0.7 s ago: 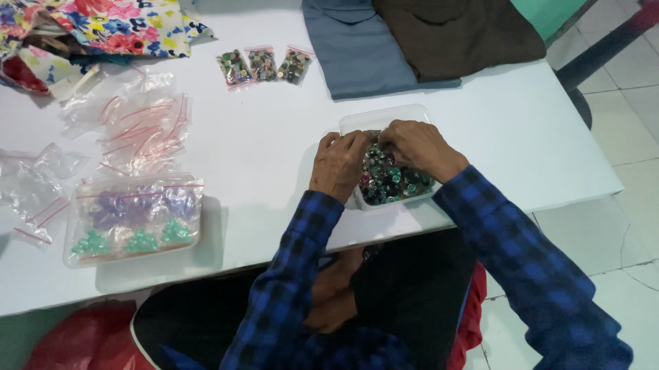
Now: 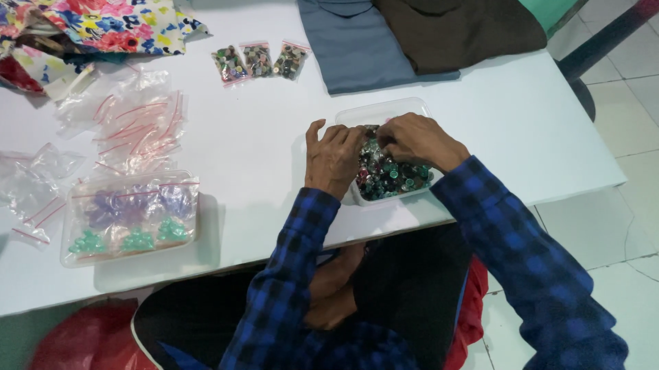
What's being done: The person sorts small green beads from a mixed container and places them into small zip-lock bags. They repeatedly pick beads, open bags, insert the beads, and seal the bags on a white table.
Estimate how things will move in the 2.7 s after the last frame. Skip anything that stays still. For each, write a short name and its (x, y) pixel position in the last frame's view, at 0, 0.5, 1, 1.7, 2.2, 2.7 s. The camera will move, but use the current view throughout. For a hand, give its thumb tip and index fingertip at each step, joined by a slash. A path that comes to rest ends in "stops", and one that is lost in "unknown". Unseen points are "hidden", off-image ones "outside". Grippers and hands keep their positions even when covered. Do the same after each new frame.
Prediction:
right hand: (385, 151)/(384, 147) (372, 142)/(367, 138) (383, 140)/(375, 137) (383, 142)/(378, 139) (377, 145)/(374, 141) (379, 133)/(372, 129)

